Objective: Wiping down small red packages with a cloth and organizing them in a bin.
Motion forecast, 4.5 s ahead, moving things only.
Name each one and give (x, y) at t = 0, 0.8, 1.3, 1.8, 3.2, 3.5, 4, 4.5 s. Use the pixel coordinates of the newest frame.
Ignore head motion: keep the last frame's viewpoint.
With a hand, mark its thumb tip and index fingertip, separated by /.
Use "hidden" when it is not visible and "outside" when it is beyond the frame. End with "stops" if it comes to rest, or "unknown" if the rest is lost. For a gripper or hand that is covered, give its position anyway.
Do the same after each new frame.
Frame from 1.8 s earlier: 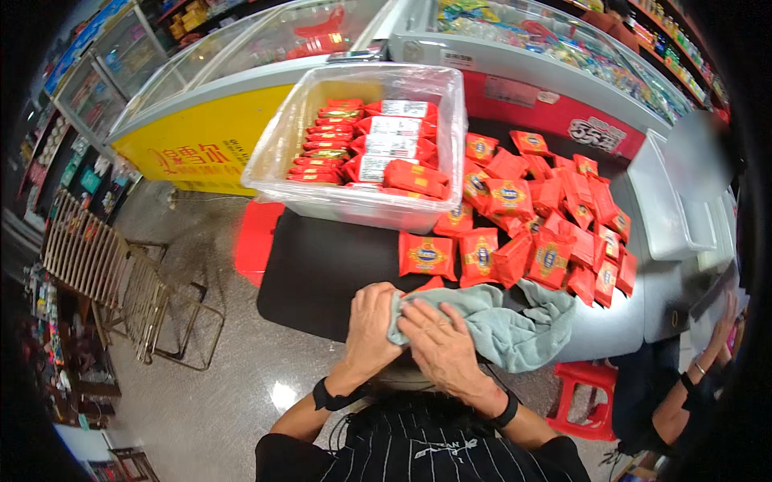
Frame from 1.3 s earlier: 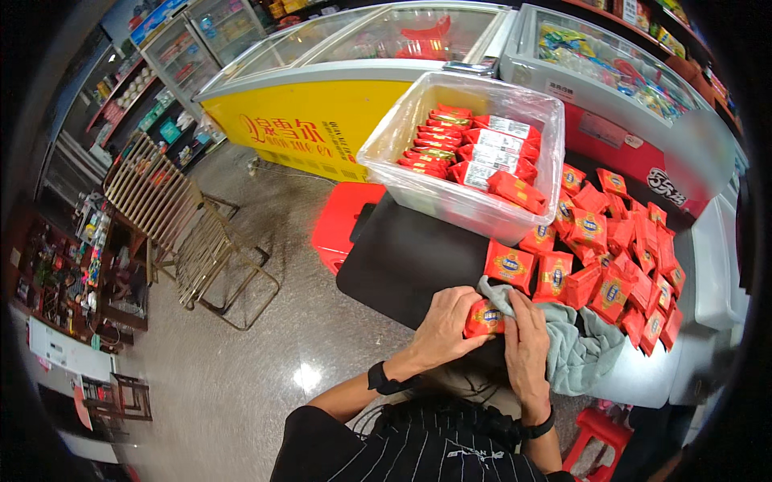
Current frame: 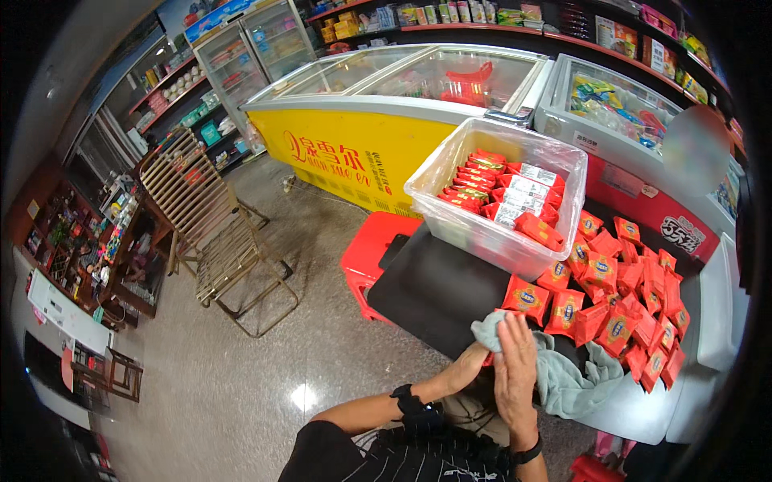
small red package: (492, 349) (491, 318) (494, 325) (514, 341) (535, 170) (537, 209) (539, 216) (550, 216)
left hand: (485, 337)/(498, 326) (469, 319)/(491, 308) (473, 320)/(498, 313) (509, 337)/(516, 313) (527, 170)/(530, 154) (530, 209)/(538, 200) (536, 212)/(541, 208) (540, 273)/(553, 262)
right hand: (497, 351)/(500, 322) (493, 361)/(490, 338) (500, 344)/(503, 317) (551, 343)/(545, 330) (493, 376)/(502, 353) (492, 377)/(502, 354) (493, 376)/(504, 353) (499, 370)/(506, 353)

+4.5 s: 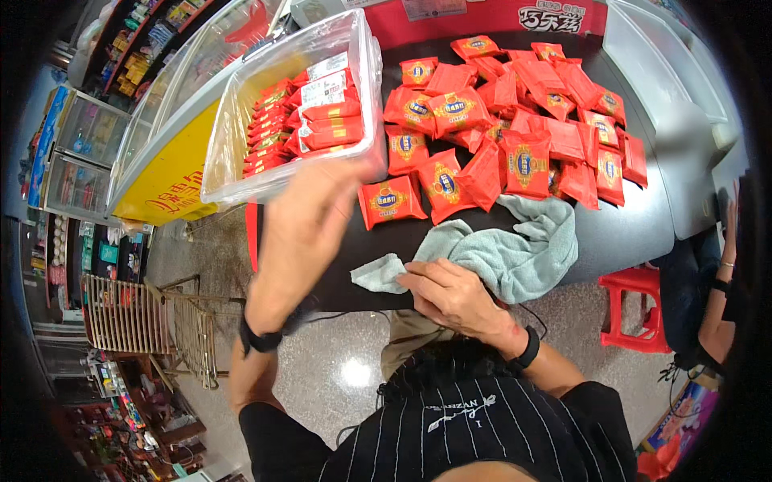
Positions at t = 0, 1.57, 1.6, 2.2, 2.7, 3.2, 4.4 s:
small red package: (391, 200) (374, 271) (375, 271) (367, 267) (358, 268) (363, 258) (357, 279)
left hand: (356, 189)/(361, 165) (385, 290)/(343, 244) (384, 290)/(344, 245) (371, 282)/(350, 247) (349, 268)/(348, 237) (336, 269)/(358, 237) (365, 272)/(364, 239)
right hand: (419, 292)/(408, 276) (388, 258)/(381, 225) (387, 256)/(382, 223) (386, 269)/(389, 240) (390, 282)/(384, 254) (386, 298)/(360, 274) (374, 255)/(358, 224)

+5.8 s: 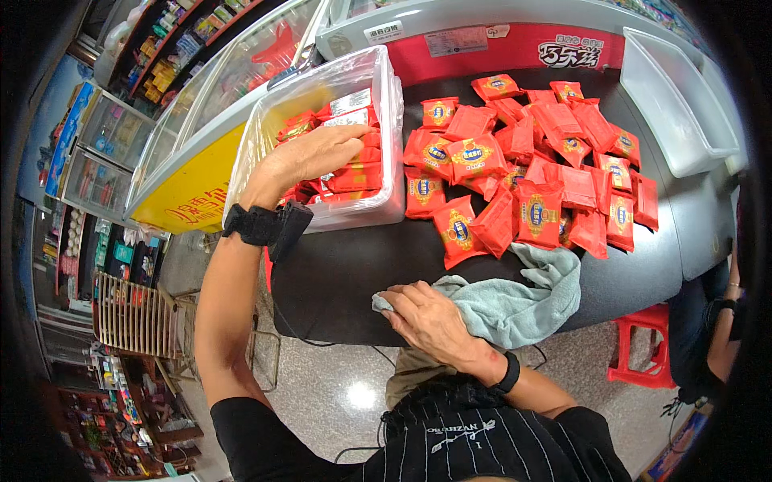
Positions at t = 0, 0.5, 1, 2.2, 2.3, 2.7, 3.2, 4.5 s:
small red package: (460, 231) (460, 231) (460, 231) (402, 264) (366, 270) (369, 284) (386, 289) (383, 290)
left hand: (357, 141)/(369, 125) (364, 141)/(365, 111) (361, 158)/(366, 125) (407, 267)/(386, 251) (371, 267)/(363, 259) (350, 277)/(359, 256) (357, 274)/(390, 261) (384, 294)/(379, 262)
right hand: (388, 312)/(387, 294) (390, 309)/(386, 292) (392, 305)/(388, 290) (399, 324)/(388, 304) (397, 322)/(386, 306) (424, 272)/(419, 246) (388, 290)/(369, 264) (414, 285)/(393, 280)

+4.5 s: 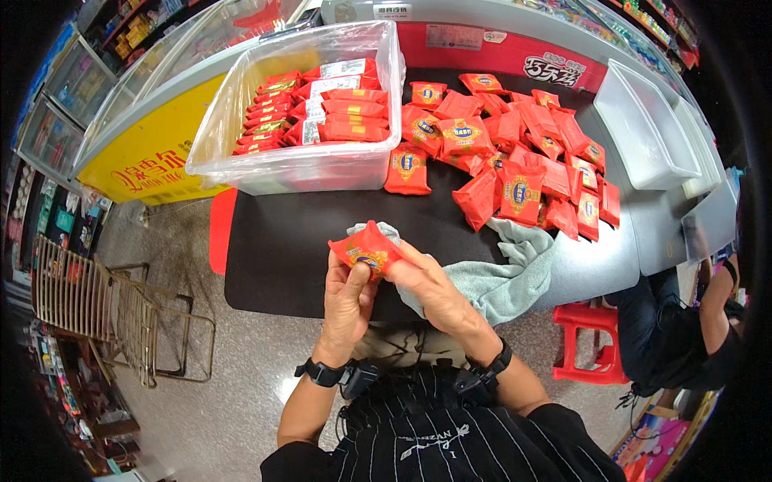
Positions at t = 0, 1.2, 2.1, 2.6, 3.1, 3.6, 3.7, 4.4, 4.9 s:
pale green cloth: (501, 277) (498, 279) (500, 280) (499, 282) (493, 278) (492, 280) (490, 281) (496, 275) (477, 276)
small red package: (367, 252) (385, 307) (366, 84) (359, 84) stops
small red package: (478, 198) (478, 198) (478, 198) (478, 198) (478, 198) (465, 198) (461, 195) (356, 250) (374, 233)
left hand: (360, 261)/(352, 230) (356, 315)/(385, 277) (342, 89)/(353, 81) (349, 89)/(361, 76) (457, 202)/(461, 167) (466, 202)/(441, 187) (461, 197)/(444, 192) (339, 255)/(334, 246) (336, 248)/(346, 228)
right hand: (401, 248)/(371, 247) (372, 270)/(367, 286) (378, 264)/(379, 290) (375, 266)/(374, 287) (371, 266)/(374, 276) (382, 256)/(380, 229) (376, 260)/(376, 242) (423, 224)/(418, 218) (372, 288)/(352, 259)

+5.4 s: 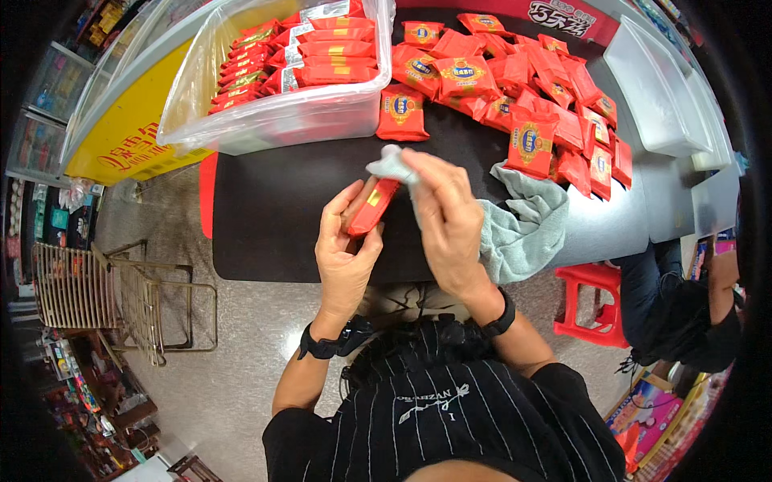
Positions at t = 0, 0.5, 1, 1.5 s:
small red package: (370, 205) (372, 217) (369, 205) (355, 227)
left hand: (382, 221)/(356, 181) (380, 225)/(372, 194) (351, 214)/(338, 169) (372, 225)/(342, 172)
right hand: (417, 182)/(410, 153) (397, 211)/(385, 180) (406, 209)/(396, 181) (368, 219)/(350, 186)

